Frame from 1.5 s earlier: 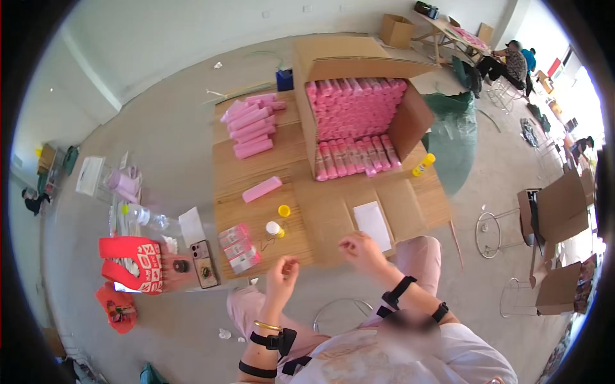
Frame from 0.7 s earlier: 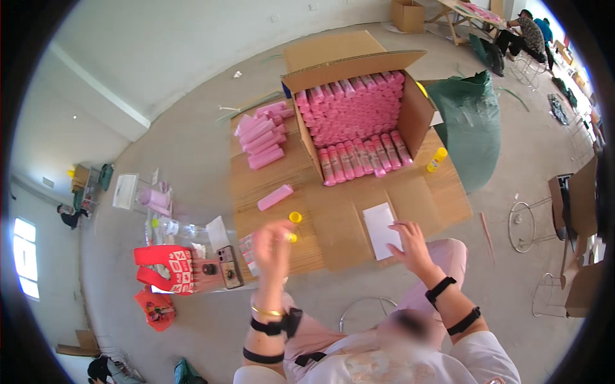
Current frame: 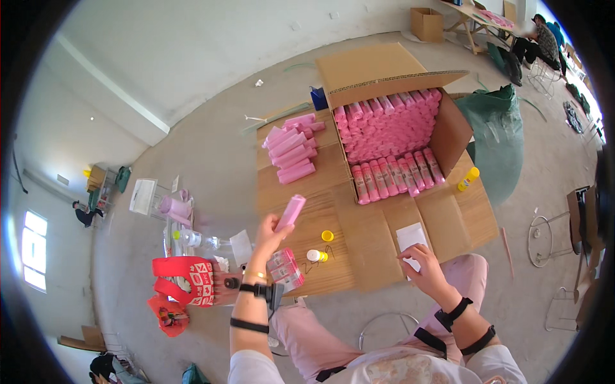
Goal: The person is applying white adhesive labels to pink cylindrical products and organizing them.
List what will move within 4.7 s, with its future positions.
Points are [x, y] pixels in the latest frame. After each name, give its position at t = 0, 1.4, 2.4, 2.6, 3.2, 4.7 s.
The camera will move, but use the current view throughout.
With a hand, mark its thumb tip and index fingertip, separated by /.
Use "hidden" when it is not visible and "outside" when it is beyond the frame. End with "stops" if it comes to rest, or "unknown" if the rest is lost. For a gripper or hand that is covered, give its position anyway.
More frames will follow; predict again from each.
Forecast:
pink roll: [289, 214] [376, 352] [434, 261] [432, 247] [423, 246] [391, 324]
white-backed printed label: [412, 244] [412, 244] [412, 244] [412, 244] [411, 250] [403, 326]
left hand: [292, 230]/[284, 220] [353, 344]/[347, 348] [388, 287]/[391, 285] [391, 275]/[392, 271] [399, 258]/[393, 263] [385, 337]/[383, 313]
right hand: [403, 264]/[402, 257] [408, 329]/[404, 325] [448, 260]/[440, 267] [449, 242]/[442, 250] [439, 236]/[434, 246] [418, 320]/[419, 311]

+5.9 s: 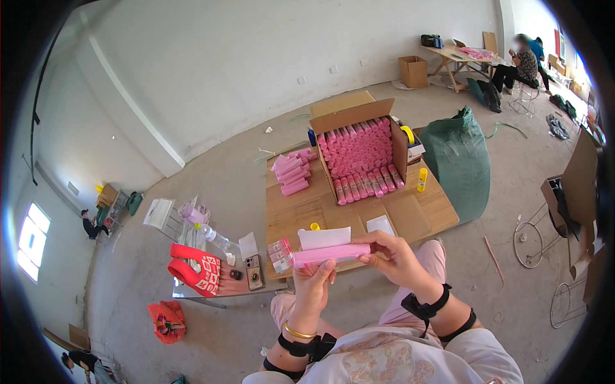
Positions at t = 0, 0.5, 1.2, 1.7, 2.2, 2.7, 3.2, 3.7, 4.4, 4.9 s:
pink roll: [332, 254] [335, 252] [336, 260] [330, 265] [330, 272] [331, 275] [335, 281] [342, 289] [343, 285] [341, 282]
white-backed printed label: [326, 243] [328, 245] [333, 263] [326, 269] [326, 277] [327, 279] [330, 286] [334, 293] [333, 288] [332, 285]
left hand: [331, 261]/[320, 247] [331, 251]/[330, 243] [321, 263]/[319, 257] [313, 264]/[314, 262] [314, 272]/[315, 268] [316, 274]/[315, 272] [322, 283]/[325, 277] [332, 298]/[332, 291] [336, 296]/[333, 291] [333, 286]/[330, 283]
right hand: [362, 257]/[355, 242] [350, 256]/[348, 238] [347, 253]/[350, 250] [342, 261]/[341, 257] [342, 270]/[341, 265] [344, 269]/[342, 268] [351, 274]/[340, 275] [366, 281]/[348, 283] [362, 293]/[351, 284] [357, 285]/[348, 277]

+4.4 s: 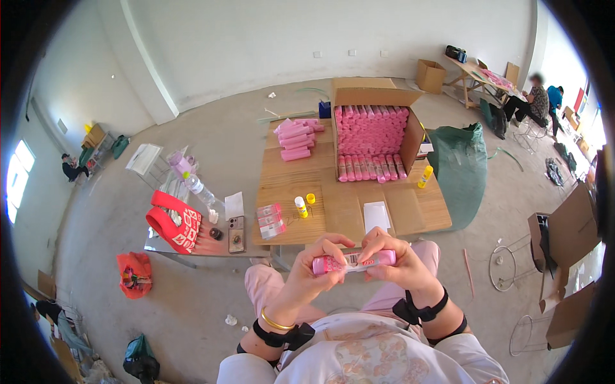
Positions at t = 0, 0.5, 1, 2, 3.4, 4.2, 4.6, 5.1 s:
pink roll: [354, 261] [350, 253] [356, 251] [332, 207] [291, 227] [279, 237] [262, 220] [277, 220]
white-backed printed label: [354, 261] [350, 255] [355, 251] [332, 207] [291, 227] [278, 235] [262, 219] [276, 220]
uncapped yellow glue stick: [301, 206] [301, 206] [301, 206] [301, 206] [319, 230] [336, 186] [315, 221] [308, 213]
left hand: [344, 272]/[342, 266] [341, 260]/[338, 257] [338, 266]/[331, 254] [307, 224]/[292, 210] [283, 233]/[301, 233] [268, 236]/[298, 238] [260, 229]/[290, 230] [270, 232]/[297, 239]
right hand: [372, 272]/[363, 261] [366, 264]/[358, 253] [370, 261]/[362, 250] [339, 252]/[351, 235] [306, 240]/[305, 220] [326, 197]/[330, 191] [313, 230]/[319, 222] [305, 222]/[300, 225]

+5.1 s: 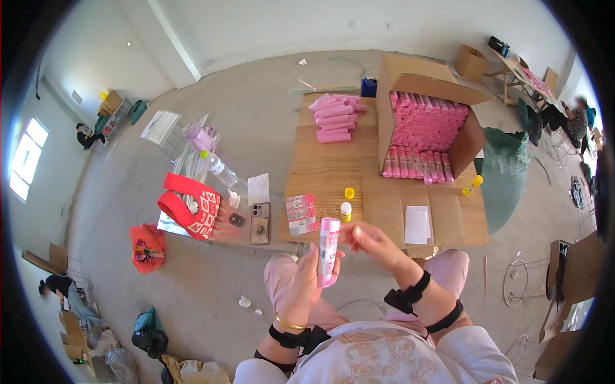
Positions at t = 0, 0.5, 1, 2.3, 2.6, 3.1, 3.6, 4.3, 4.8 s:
pink roll: [328, 252] [520, 278] [439, 258] [407, 164] [399, 161] stops
white-backed printed label: [328, 252] [520, 278] [439, 258] [407, 164] [399, 161] stops
pink roll: hidden hidden hidden hidden hidden [340, 135] [343, 136] [338, 163] [335, 167]
pair of pink rolls: hidden hidden hidden hidden hidden hidden [339, 129] [337, 155] [330, 161]
left hand: [309, 243]/[338, 251] [342, 261]/[353, 258] [375, 263]/[379, 255] [308, 233]/[307, 232] [312, 220]/[306, 215] [340, 245]/[338, 244] [332, 148]/[332, 137] [328, 174]/[330, 160] [327, 179]/[325, 165]
right hand: [350, 234]/[343, 234] [496, 255]/[502, 250] [428, 253]/[430, 251] [396, 169]/[402, 166] [424, 203]/[424, 201] [425, 234]/[424, 231] [421, 236]/[421, 234] [409, 239]/[409, 237] [419, 246]/[418, 246]

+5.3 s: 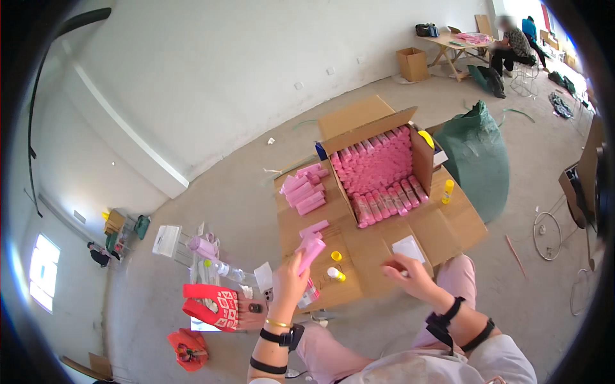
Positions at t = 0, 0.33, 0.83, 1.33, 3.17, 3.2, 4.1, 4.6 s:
pink roll: [308, 257] [349, 310] [378, 346] [397, 324] [409, 250] [409, 250] [415, 277] [395, 313]
white-backed printed label: [408, 250] [408, 250] [408, 250] [408, 250] [406, 250] [406, 250] [411, 264] [390, 300]
left hand: [305, 265]/[300, 249] [343, 310]/[335, 290] [359, 322]/[361, 319] [371, 309]/[376, 310] [394, 270]/[395, 271] [396, 269]/[397, 270] [405, 289]/[402, 270] [388, 303]/[386, 292]
right hand: [386, 272]/[386, 265] [359, 299]/[358, 286] [397, 303]/[400, 305] [403, 300]/[404, 302] [417, 250]/[412, 253] [417, 249]/[412, 253] [427, 275]/[420, 269] [415, 302]/[411, 293]

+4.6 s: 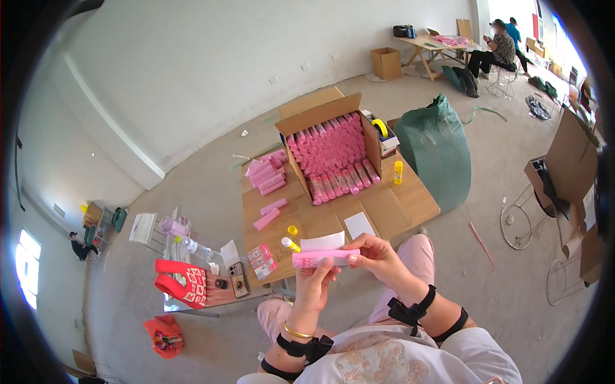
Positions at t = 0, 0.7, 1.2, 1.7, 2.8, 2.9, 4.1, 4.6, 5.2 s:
pink roll: [327, 258] [324, 275] [323, 280] [325, 283] [324, 291] [322, 291] [312, 284] [298, 264] [267, 272]
white-backed printed label: [324, 249] [322, 272] [323, 279] [327, 283] [327, 289] [324, 291] [312, 284] [298, 264] [269, 273]
left hand: [327, 257]/[326, 249] [309, 278]/[310, 270] [306, 281]/[307, 281] [310, 285]/[313, 278] [317, 303]/[312, 295] [316, 303]/[311, 294] [301, 281]/[290, 281] [287, 266]/[287, 260] [258, 267]/[278, 257]
right hand: [352, 258]/[349, 250] [337, 270]/[339, 268] [336, 275]/[336, 273] [338, 274]/[334, 271] [343, 300]/[331, 289] [341, 300]/[332, 288] [327, 287]/[323, 274] [306, 269]/[313, 263] [294, 255]/[297, 246]

